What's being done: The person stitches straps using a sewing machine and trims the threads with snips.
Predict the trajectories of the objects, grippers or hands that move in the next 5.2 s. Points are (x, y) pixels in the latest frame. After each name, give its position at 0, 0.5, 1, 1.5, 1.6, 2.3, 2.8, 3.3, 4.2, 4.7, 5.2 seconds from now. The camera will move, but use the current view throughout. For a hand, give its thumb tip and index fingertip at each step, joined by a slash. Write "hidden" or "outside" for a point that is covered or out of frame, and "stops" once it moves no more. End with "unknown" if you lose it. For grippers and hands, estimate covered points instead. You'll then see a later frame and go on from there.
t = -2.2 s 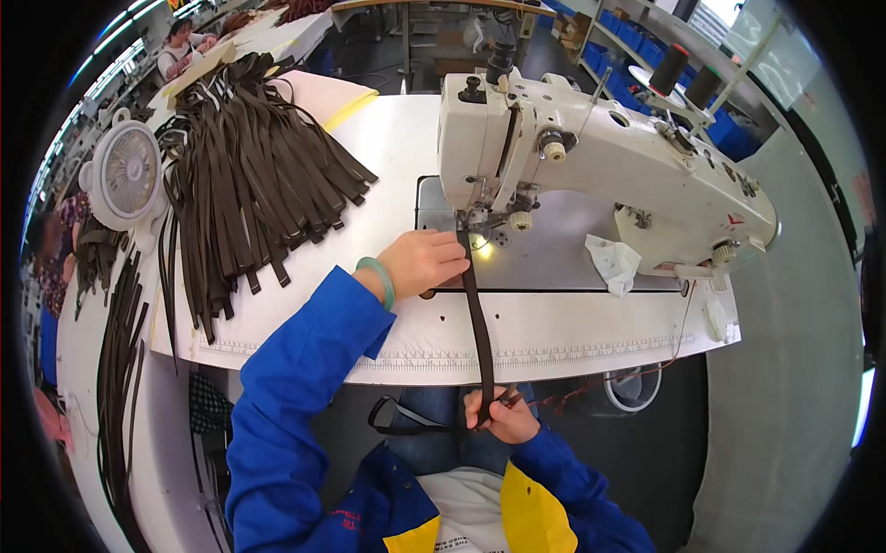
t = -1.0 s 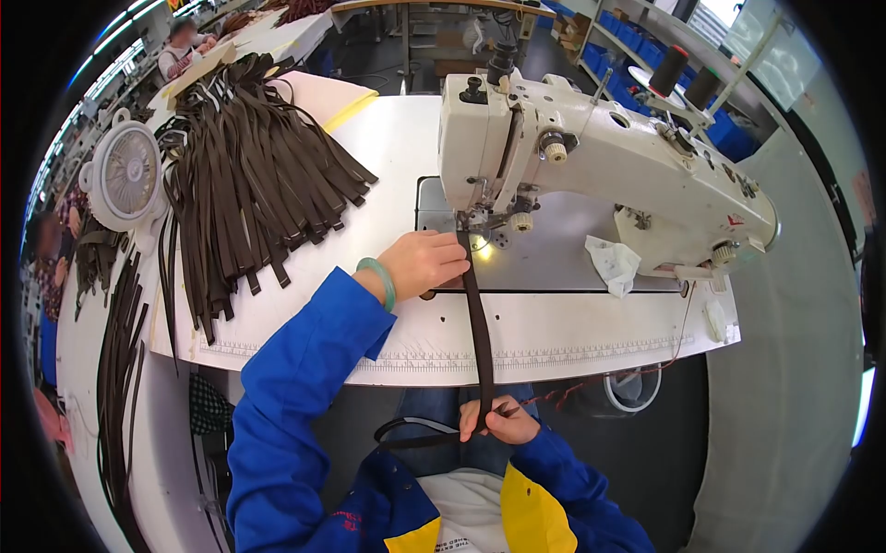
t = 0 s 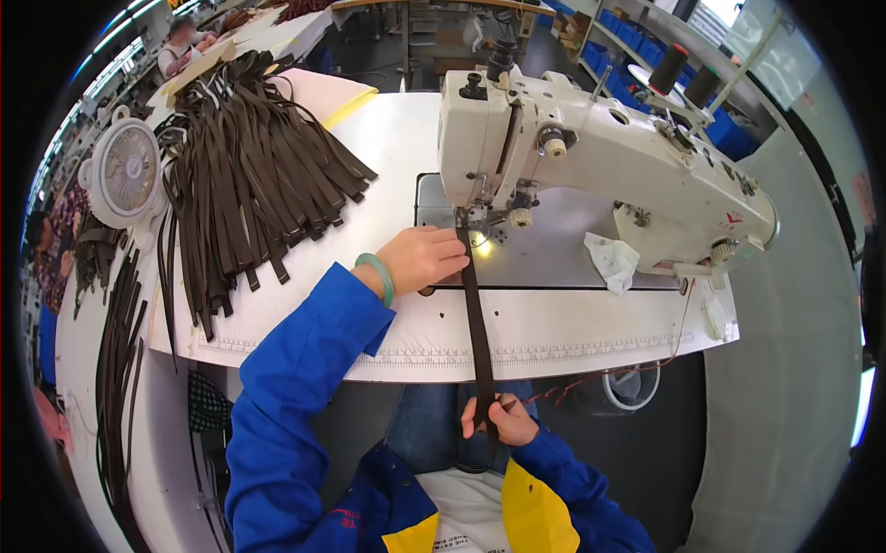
dark brown strap: (480, 346) (480, 345) (482, 343) (482, 329) (482, 329) (472, 284) (463, 254) (461, 240) (443, 166) (444, 123) (362, 156)
thread snips: (507, 405) (506, 423) (511, 422) (516, 396) (516, 396) (505, 298) (500, 309) (493, 288) (592, 295) hidden hidden
left hand: (447, 270)/(462, 261) (449, 271)/(460, 261) (445, 269)/(461, 260) (449, 270)/(461, 260) (449, 270)/(461, 260) (449, 268)/(462, 257) (449, 284)/(461, 275) (450, 276)/(454, 266) (446, 212)/(458, 200) (448, 213)/(454, 205) (444, 236)/(445, 234)
right hand: (489, 406)/(464, 418) (484, 432)/(468, 436) (496, 433)/(470, 432) (507, 402)/(467, 402) (504, 398)/(466, 399) (506, 291)/(485, 276) (500, 299)/(480, 286) (491, 278)/(477, 270) (601, 273)/(594, 247) (778, 222)/(773, 224) (775, 232)/(768, 235)

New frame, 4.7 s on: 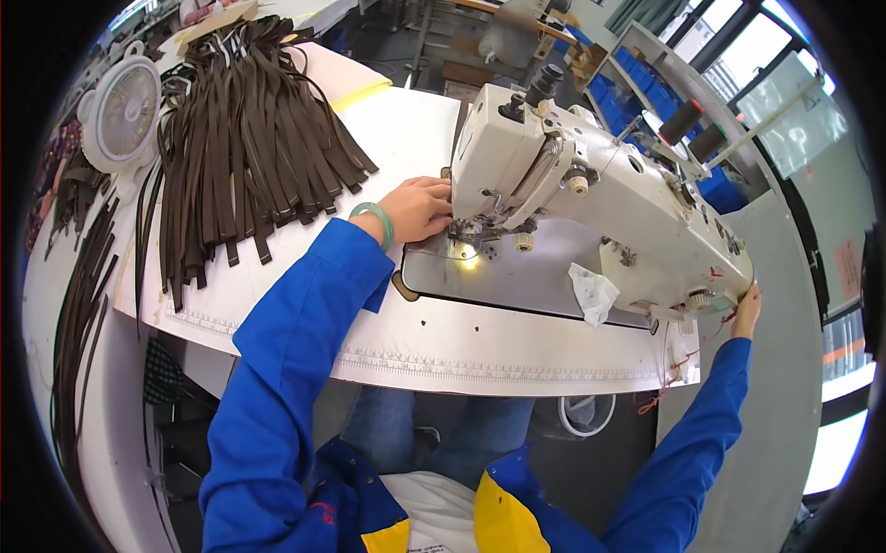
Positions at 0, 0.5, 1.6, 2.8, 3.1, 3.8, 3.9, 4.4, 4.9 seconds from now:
dark brown strap: (458, 131) (371, 148) (381, 155) (381, 154) (383, 154) (367, 185) (367, 183) (383, 181) (402, 182)
left hand: (443, 222)/(451, 214) (438, 244)/(439, 242) (430, 249)/(444, 242) (430, 246)/(443, 241) (428, 246)/(444, 240) (446, 291)/(448, 286) (445, 290)/(449, 282) (441, 309)/(455, 291) (451, 296)/(453, 288)
right hand: (755, 280)/(749, 280) (750, 288)/(742, 290) (757, 276)/(752, 280) (751, 287)/(744, 287) (751, 285)/(744, 287) (756, 286)/(751, 286) (758, 279)/(751, 282) (744, 317)/(736, 312) (564, 306)/(562, 301)

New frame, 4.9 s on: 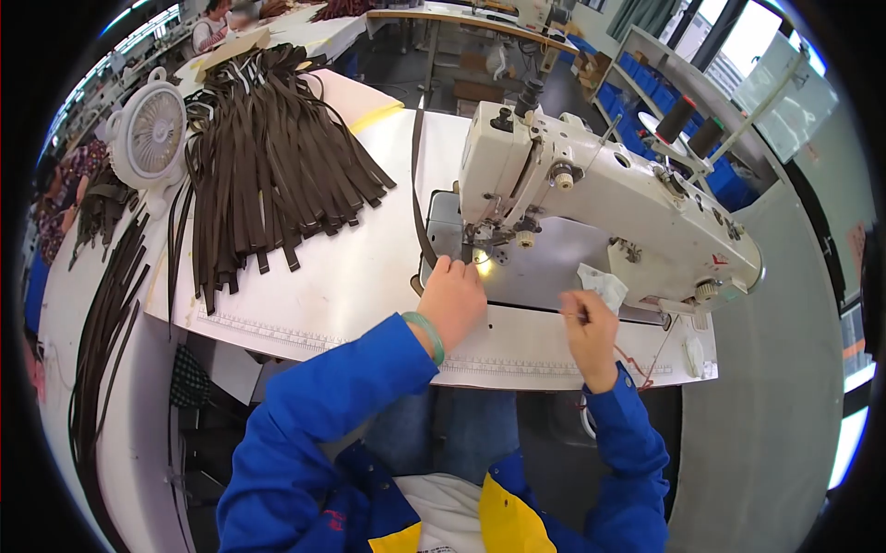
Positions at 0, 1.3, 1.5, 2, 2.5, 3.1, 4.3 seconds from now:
dark brown strap: (415, 194) (471, 336) (465, 335) (464, 329) (463, 322) (462, 290) (463, 288)
dark brown strap: hidden hidden hidden (256, 200) (287, 305) (272, 357) (247, 461)
thread snips: (583, 315) (480, 338) stops
left hand: (465, 295)/(466, 288) (439, 451)/(430, 444) (423, 425)/(420, 410) (243, 226)/(246, 222) (347, 444)/(355, 435) (345, 453)/(359, 459) (215, 410)/(229, 412)
right hand: (569, 299)/(568, 295) (474, 329)/(463, 319) (470, 328)/(461, 319) (473, 325)/(459, 316) (478, 328)/(461, 318) stops

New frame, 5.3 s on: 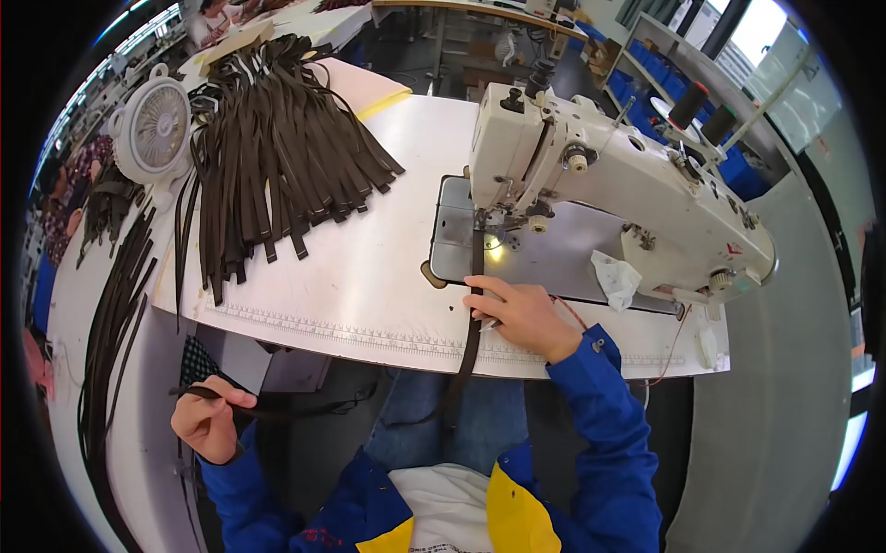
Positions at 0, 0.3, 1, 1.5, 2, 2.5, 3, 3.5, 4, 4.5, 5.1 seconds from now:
dark brown strap: (476, 297) (481, 299) (473, 293) (471, 275) (472, 277) (472, 269) (469, 253) (470, 233) (471, 119) (473, 117) (474, 217)
dark brown strap: (263, 412) (253, 376) (426, 332) (435, 326) (432, 334) (432, 339) (433, 337) (432, 341) (435, 335) stops
thread snips: (490, 324) (489, 325) (491, 325) (491, 331) (494, 329) (496, 329) (498, 334) (497, 297) (510, 289) hidden hidden
left hand: (223, 408)/(219, 402) (286, 397)/(246, 338) (451, 270)/(463, 259) (465, 284)/(474, 256) (463, 284)/(471, 256) (463, 283)/(470, 255) (463, 283)/(468, 260) (455, 273)/(469, 263) (464, 245)/(472, 236) (466, 232)/(471, 215) (468, 231)/(471, 215)
right hand: (491, 315)/(476, 306) (486, 316)/(475, 305) (488, 317)/(474, 307) (489, 320)/(474, 309) (484, 317)/(479, 304) (485, 317)/(480, 304) (485, 319)/(481, 309) (488, 286)/(487, 276) (504, 277)/(503, 266) (701, 278)/(704, 266) (766, 281)/(759, 278)

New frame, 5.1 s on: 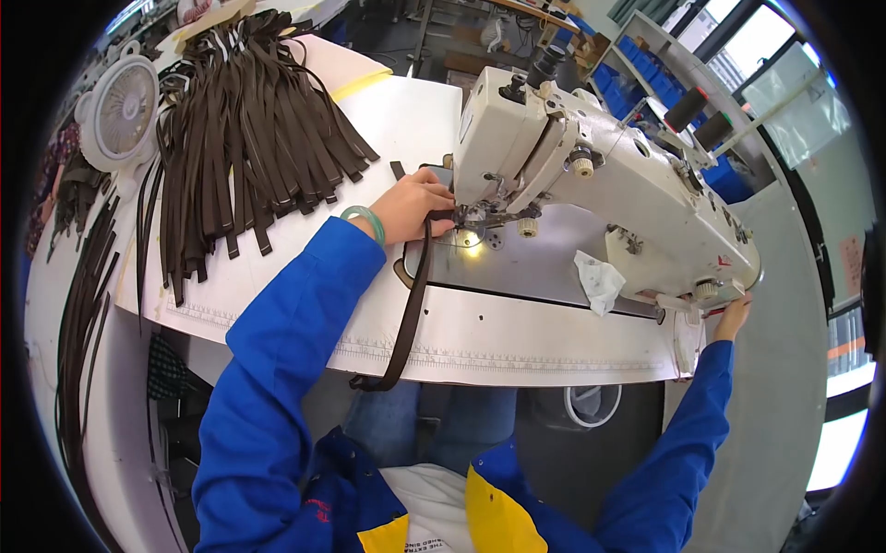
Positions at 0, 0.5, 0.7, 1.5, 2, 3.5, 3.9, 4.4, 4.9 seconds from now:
dark brown strap: (455, 214) (456, 215) (455, 212) (452, 202) (420, 105) (456, 118) stops
dark brown strap: (406, 332) (407, 333) (407, 331) (413, 321) (415, 307) (430, 347) stops
left hand: (446, 227)/(450, 209) (445, 226)/(450, 208) (446, 228)/(451, 209) (446, 228)/(451, 209) (424, 183)/(437, 164) (439, 257)/(453, 232) (436, 261)/(451, 239) stops
right hand: (748, 290)/(741, 286) (750, 290)/(742, 285) (763, 270)/(757, 272) (753, 293)/(744, 283) (756, 280)/(747, 278) (758, 280)/(749, 279) (757, 284)/(749, 280) (740, 293)/(730, 289) (748, 287)/(738, 281)

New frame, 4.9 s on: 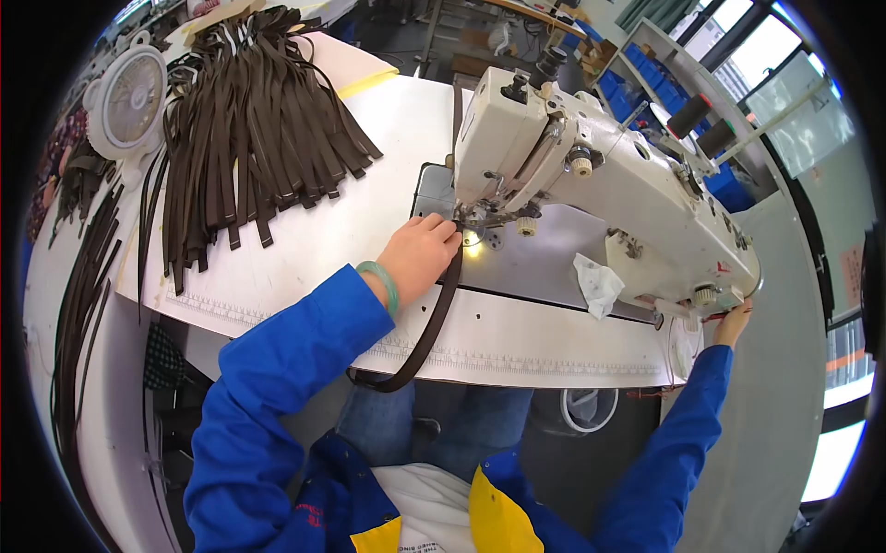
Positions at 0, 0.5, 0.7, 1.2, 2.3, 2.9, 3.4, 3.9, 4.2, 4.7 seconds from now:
dark brown strap: (458, 111) (458, 111) (458, 111) (456, 110) (172, 80) (70, 392) hidden hidden hidden hidden
dark brown strap: (428, 339) (437, 344) (447, 339) (456, 315) (456, 315) (446, 357) (455, 369) (458, 355) (459, 359) (459, 364)
thread snips: (720, 315) (679, 328) (648, 337) hidden (488, 396) (445, 393) (463, 430) (473, 407) (463, 433) (458, 450)
left hand: (434, 263)/(454, 237) (439, 271)/(452, 263) (438, 286)/(453, 279) (445, 160)/(434, 139) (65, 182)/(71, 172) unknown
right hand: (747, 295)/(738, 288) (748, 315)/(745, 307) (681, 321)/(672, 308) (544, 343)/(549, 339) (449, 395)/(451, 422) (429, 390)/(400, 378) (440, 440)/(425, 444) (445, 422)/(430, 422) (440, 453)/(424, 449) (436, 470)/(424, 468)

